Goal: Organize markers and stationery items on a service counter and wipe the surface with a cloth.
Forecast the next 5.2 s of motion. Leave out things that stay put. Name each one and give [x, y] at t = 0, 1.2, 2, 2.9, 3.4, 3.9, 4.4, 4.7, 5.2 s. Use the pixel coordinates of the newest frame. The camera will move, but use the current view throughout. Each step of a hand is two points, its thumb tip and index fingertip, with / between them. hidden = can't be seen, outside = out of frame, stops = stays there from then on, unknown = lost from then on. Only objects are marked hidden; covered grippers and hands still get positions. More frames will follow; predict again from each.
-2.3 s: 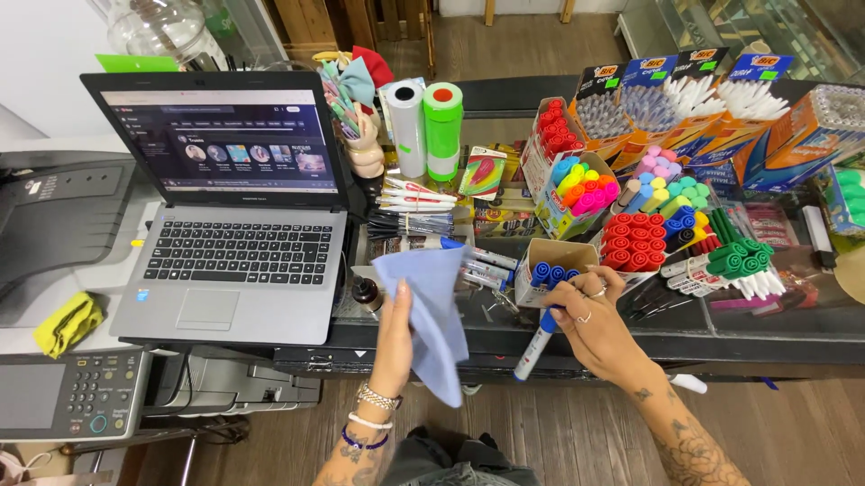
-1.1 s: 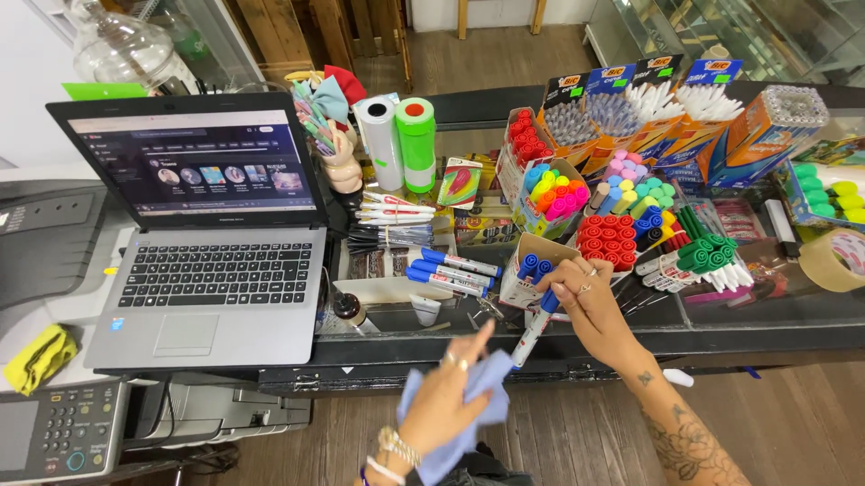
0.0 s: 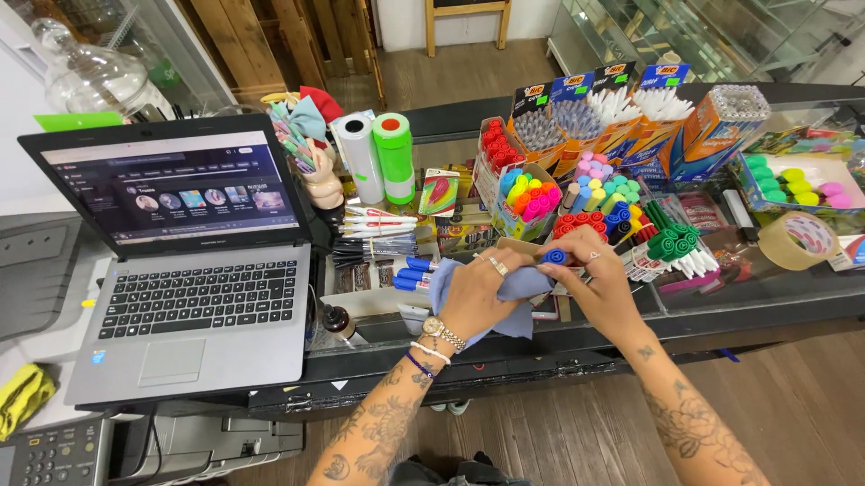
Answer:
blue-capped marker: [553, 259] [545, 274] [541, 273] [541, 273] [537, 269] [536, 273] [547, 269] [547, 269] hidden
left hand: [529, 291]/[532, 266] [512, 285]/[530, 261] [503, 282]/[518, 250] [519, 281]/[521, 248] [519, 282]/[521, 247] [524, 281]/[519, 247] [525, 282]/[520, 251] stops
right hand: [544, 263]/[542, 248] [537, 279]/[533, 265] [535, 280]/[530, 266] [535, 279]/[531, 265] [538, 276]/[536, 256] [539, 274]/[536, 252] [538, 281]/[540, 256] [542, 281]/[543, 251] [544, 275]/[544, 274]

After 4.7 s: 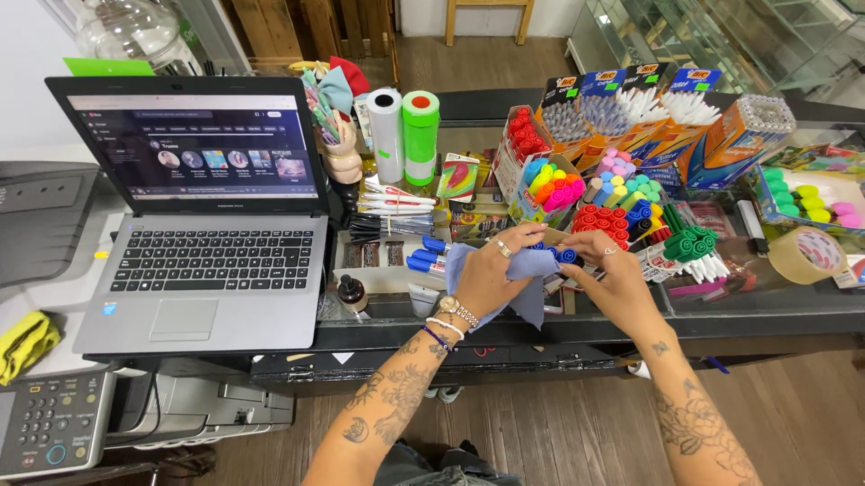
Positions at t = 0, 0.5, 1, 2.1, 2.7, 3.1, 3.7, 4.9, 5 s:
light blue cloth: [523, 275] [525, 275] [528, 281] [513, 283] [500, 286] [433, 310] [408, 380] [456, 371] [461, 369]
blue-capped marker: [566, 257] hidden hidden [554, 270] stops
blue-capped marker: [424, 266] [424, 266] [424, 266] [424, 266] [424, 266] [424, 266] [432, 268] [429, 333] [436, 329]
box of blue markers: [549, 254] [549, 254] [549, 254] [542, 267] [533, 268] stops
left hand: [544, 268]/[542, 237] [548, 267]/[546, 237] [547, 269]/[545, 238] [527, 274]/[544, 238] [514, 289]/[520, 241] [389, 273]/[416, 262] [374, 369]/[387, 366] [434, 348]/[461, 332] [443, 351]/[464, 340]
right hand: [560, 268]/[564, 238] [563, 262]/[563, 261] [562, 264]/[565, 262] [549, 290]/[556, 255] [549, 298]/[551, 252] [560, 294]/[594, 244] [459, 297]/[449, 269] [487, 390]/[493, 417] [480, 393]/[487, 416]

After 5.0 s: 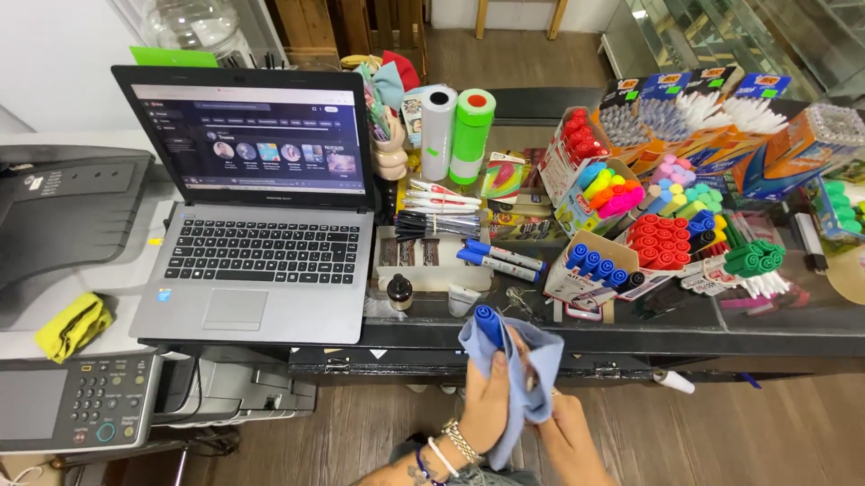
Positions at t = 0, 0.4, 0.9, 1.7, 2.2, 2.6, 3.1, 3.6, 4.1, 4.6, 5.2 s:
light blue cloth: [520, 375] [533, 431] [524, 437] [455, 428] [459, 422] [453, 394] [458, 376] [531, 339] [554, 381] [549, 387] [452, 375]
blue-capped marker: [493, 333] [554, 389] [555, 397] [620, 226] [586, 240] [577, 236] stops
blue-capped marker: [497, 263] [497, 263] [497, 263] [497, 263] [497, 263] [483, 263] [514, 303] [549, 380] [571, 342] [652, 338] [591, 242]
left hand: [503, 356]/[521, 346] [537, 389]/[547, 401] [538, 409]/[530, 414] [442, 399]/[456, 394] [443, 404]/[444, 384] [423, 389]/[435, 374] [422, 369]/[446, 363] [505, 317]/[515, 311] [550, 341]/[557, 366] [557, 360]/[569, 359] [436, 360]/[458, 355]
right hand: [530, 399]/[537, 422] [566, 403]/[565, 380] [554, 404]/[547, 384] [634, 218]/[642, 201] [586, 240]/[598, 217] [515, 283]/[505, 270] [524, 330]/[524, 314] [543, 401]/[547, 389] [625, 368]/[612, 338] [703, 336]/[700, 324] [610, 233]/[635, 189]

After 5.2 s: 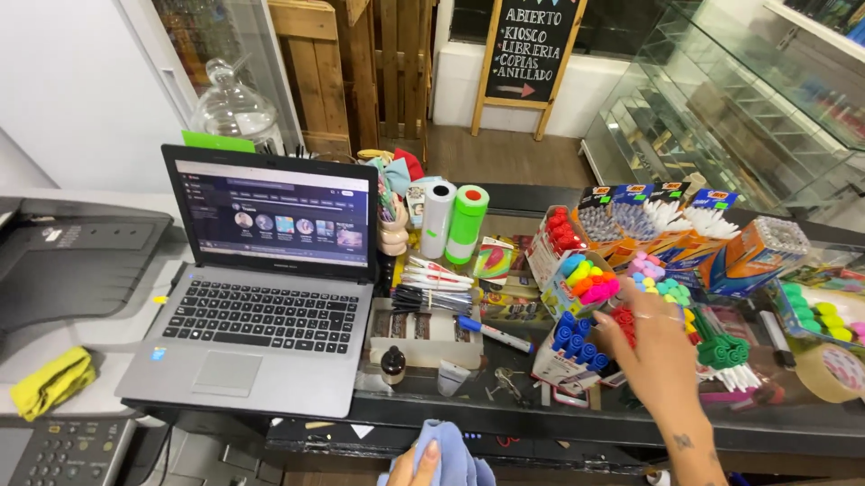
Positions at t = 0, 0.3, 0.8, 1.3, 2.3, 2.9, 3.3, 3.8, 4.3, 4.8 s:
light blue cloth: [449, 456] [420, 447] [429, 445] [452, 412] [431, 484] outside outside outside outside outside
blue-capped marker: [495, 335] [499, 332] [503, 352] [487, 447] outside [615, 324] [582, 327] hidden hidden hidden
box of blue markers: [570, 355] [570, 355] [570, 355] [570, 355] [570, 355] [570, 355] [565, 352] [561, 351] [465, 324] [478, 322]
left hand: [434, 439]/[454, 435] [442, 412]/[431, 447] [394, 426]/[425, 433] [411, 381]/[454, 377] outside [388, 474]/[394, 454] outside/[408, 485] [402, 485]/[400, 458] outside/[397, 474] outside/[380, 463]
right hand: [602, 318]/[622, 280] [541, 363]/[527, 328] [514, 385]/[508, 361] [493, 475]/[499, 474] [504, 481]/[505, 450] [640, 303]/[654, 305] [552, 372]/[584, 305] [563, 367]/[571, 316] [466, 335]/[471, 287] [480, 360]/[506, 307]

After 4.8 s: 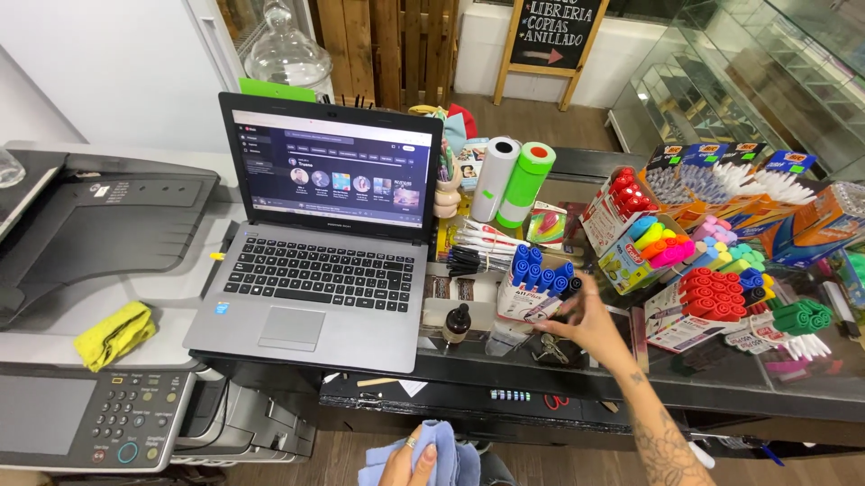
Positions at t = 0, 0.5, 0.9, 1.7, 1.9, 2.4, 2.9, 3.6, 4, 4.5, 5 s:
light blue cloth: [441, 456] [452, 457] [487, 437] [527, 436] [529, 440] [592, 431] [749, 409] [761, 455] [681, 458] [556, 406] [562, 402]
box of blue markers: [534, 288] [505, 274] [497, 266] stops
box of red markers: [693, 309] [693, 309] [693, 309] [709, 311] [697, 326] [709, 338] [708, 345] [661, 331] [688, 348] [671, 345] [666, 334]
left hand: [431, 444]/[433, 423] [434, 445]/[438, 426] [449, 454]/[423, 443] [459, 448]/[460, 448] [459, 451]/[459, 444] [466, 437]/[468, 426] [554, 414]/[557, 447] [581, 429]/[595, 465] [547, 443]/[543, 436] [414, 395]/[416, 393] [443, 415]/[433, 402]
right hand: [537, 326]/[563, 273] [510, 296]/[512, 278] [520, 300]/[540, 279] [654, 338]/[694, 340] [655, 359]/[684, 340] [667, 367]/[677, 333] [696, 365]/[674, 344] [617, 313]/[601, 311] [644, 326]/[627, 324] [629, 366]/[641, 309] [624, 371]/[639, 318]

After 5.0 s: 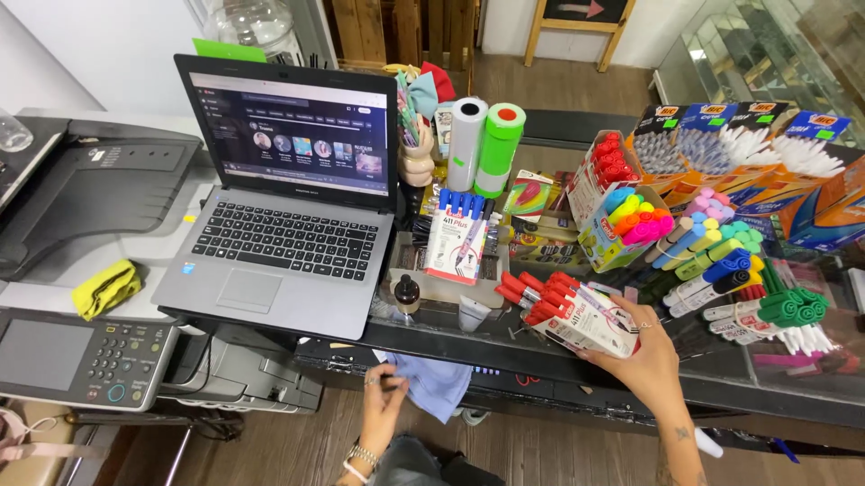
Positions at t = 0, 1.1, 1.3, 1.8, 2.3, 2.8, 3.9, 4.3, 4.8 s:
box of red markers: [584, 319] [672, 352] [674, 354] [631, 335] [646, 335] [580, 356] [616, 357] [652, 372] [650, 391]
bunch of red-capped markers: [518, 290] [548, 314] [549, 314] [545, 315] [533, 316] stops
bunch of red-capped markers: hidden hidden hidden hidden hidden hidden [521, 297] [530, 278] [553, 261]
left hand: [407, 384]/[398, 370] [527, 335]/[526, 287] [530, 337]/[530, 288] [529, 336]/[530, 289] [535, 341]/[531, 289] [510, 315]/[535, 304] [490, 268]/[492, 275] [512, 244]/[511, 249] [533, 225]/[531, 232]
right hand: [583, 354]/[609, 300] [671, 393]/[697, 330] [673, 394]/[700, 330] [638, 376]/[657, 313] [650, 377]/[670, 308] [593, 394]/[591, 337] [620, 404]/[652, 344] [651, 420]/[688, 367] [647, 438]/[684, 384]

